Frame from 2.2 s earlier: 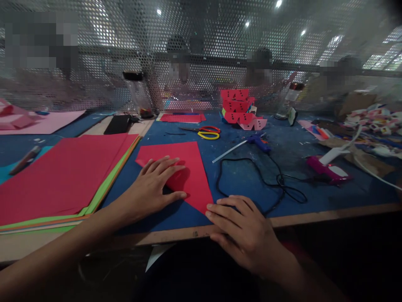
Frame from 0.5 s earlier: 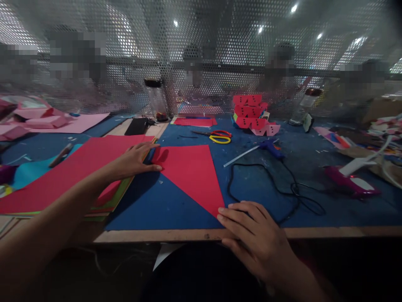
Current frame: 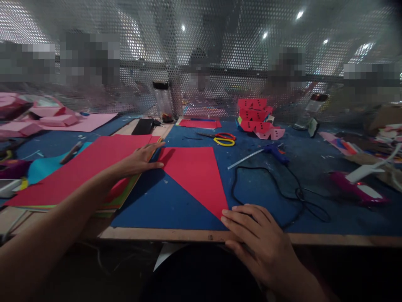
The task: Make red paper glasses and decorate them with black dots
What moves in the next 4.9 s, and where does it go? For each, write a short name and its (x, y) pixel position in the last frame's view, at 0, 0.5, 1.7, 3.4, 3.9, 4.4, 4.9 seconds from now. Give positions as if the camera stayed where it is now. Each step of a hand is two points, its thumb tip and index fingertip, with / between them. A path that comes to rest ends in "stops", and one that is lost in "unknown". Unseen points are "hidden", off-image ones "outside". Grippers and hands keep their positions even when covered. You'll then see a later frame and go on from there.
folded red paper sheet: (199, 174) (198, 174) (195, 173) (194, 158) (194, 174) (188, 168) (188, 167)
right hand: (232, 241)/(223, 220) (233, 240)/(223, 220) (230, 218)/(220, 202) (224, 159)/(219, 155) (221, 182)/(217, 182) (219, 177)/(224, 179) (217, 175)/(225, 179)

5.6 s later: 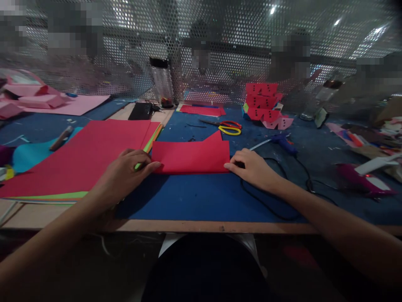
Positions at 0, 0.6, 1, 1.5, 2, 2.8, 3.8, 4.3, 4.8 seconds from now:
left hand: (161, 163)/(153, 169) (161, 167)/(153, 170) (163, 168)/(153, 171) (161, 166)/(153, 159) (160, 167)/(165, 150) (168, 182)/(179, 169) (169, 185)/(180, 170) stops

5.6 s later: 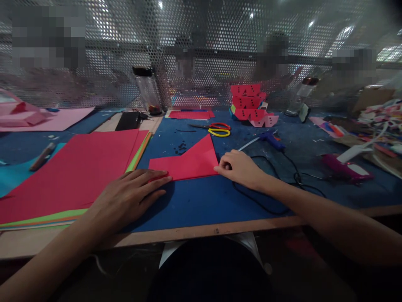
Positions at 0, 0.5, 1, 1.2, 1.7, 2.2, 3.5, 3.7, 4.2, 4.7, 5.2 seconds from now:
folded red paper sheet: (190, 164) (190, 164) (190, 163) (190, 163) (190, 163) (191, 163) (182, 164) (183, 163) (188, 164) (190, 163) (194, 162)
left hand: (164, 194)/(173, 178) (163, 194)/(173, 179) (165, 193)/(174, 176) (164, 193)/(174, 178) (174, 200)/(178, 185) (180, 202)/(183, 188) (183, 199)/(187, 188) (184, 198)/(187, 185) (182, 203)/(185, 197) (183, 187)/(189, 179) (188, 174)/(184, 174)
right hand: (216, 168)/(225, 172) (217, 168)/(225, 172) (217, 168)/(225, 172) (217, 168)/(225, 171) (217, 168)/(225, 171) (217, 168)/(225, 171) (194, 176)/(193, 174) (201, 174)/(199, 172) (217, 172)/(213, 169) (222, 171)/(212, 172) (220, 175)/(211, 176)

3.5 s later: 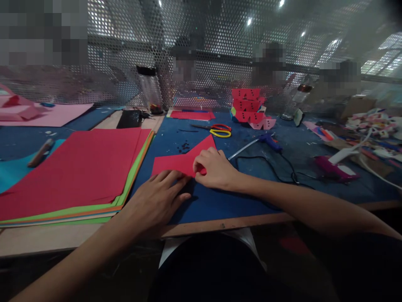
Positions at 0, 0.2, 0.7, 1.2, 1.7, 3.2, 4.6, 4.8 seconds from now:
folded red paper sheet: (187, 162) (188, 162) (193, 162) (196, 161) (198, 161) (195, 163) stops
left hand: (190, 195)/(192, 185) (190, 195)/(192, 183) (189, 200)/(190, 194) (189, 184)/(194, 177) (193, 172)/(189, 172) (164, 177)/(171, 162) (171, 172)/(176, 168) (182, 173)/(184, 176)
right hand: (198, 174)/(198, 172) (205, 172)/(203, 170) (220, 170)/(216, 168) (226, 170)/(216, 170) (223, 173)/(214, 174) (224, 173)/(214, 175) (222, 173)/(214, 175) (207, 172)/(204, 174)

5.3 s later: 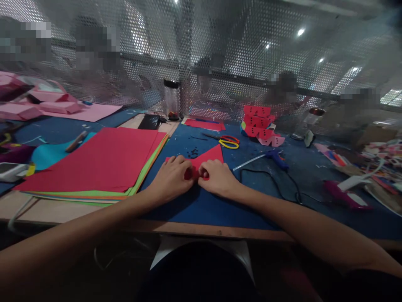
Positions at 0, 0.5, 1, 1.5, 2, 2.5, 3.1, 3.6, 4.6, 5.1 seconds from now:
folded red paper sheet: (200, 163) (205, 166) (200, 167) (200, 168) (199, 168) (199, 168) (200, 167) (202, 173) (220, 178) (228, 176)
left hand: (193, 175)/(191, 174) (190, 176)/(189, 173) (173, 176)/(177, 171) (163, 175)/(172, 171) (162, 176)/(172, 170) (157, 175)/(172, 166) (182, 172)/(182, 159) (192, 174)/(192, 165) (199, 147)/(193, 139) (204, 152)/(196, 145)
right hand: (201, 178)/(202, 176) (220, 179)/(217, 177) (227, 179)/(222, 178) (228, 179)/(222, 178) (230, 179)/(222, 178) (228, 177)/(221, 178) (228, 171)/(223, 165) (230, 169)/(223, 163) (247, 160)/(241, 150) (255, 152)/(250, 143)

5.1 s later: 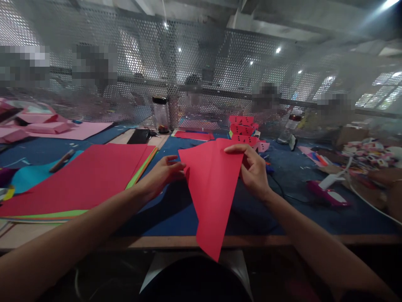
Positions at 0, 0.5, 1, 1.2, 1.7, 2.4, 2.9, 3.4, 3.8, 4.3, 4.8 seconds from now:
folded red paper sheet: (212, 185) (197, 185) (185, 197) (187, 200) (187, 204) (187, 207) (186, 206) (183, 204) (185, 207) (186, 196) (190, 196)
left hand: (189, 163)/(183, 157) (169, 165)/(164, 162) (153, 172)/(139, 149) (173, 181)/(178, 177) (183, 189)/(189, 185) (183, 187)/(190, 180) (183, 188)/(190, 183) (181, 194)/(190, 186) (160, 227)/(187, 190) (171, 214)/(187, 188) (183, 190)/(187, 185)
right hand: (233, 160)/(228, 152) (228, 168)/(215, 161) (218, 178)/(204, 177) (217, 179)/(203, 180) (205, 175)/(201, 174) (206, 177)/(202, 178) (208, 179)/(202, 179) (207, 179)/(201, 174) (207, 179)/(201, 177) (208, 174)/(203, 173) (210, 178)/(204, 177)

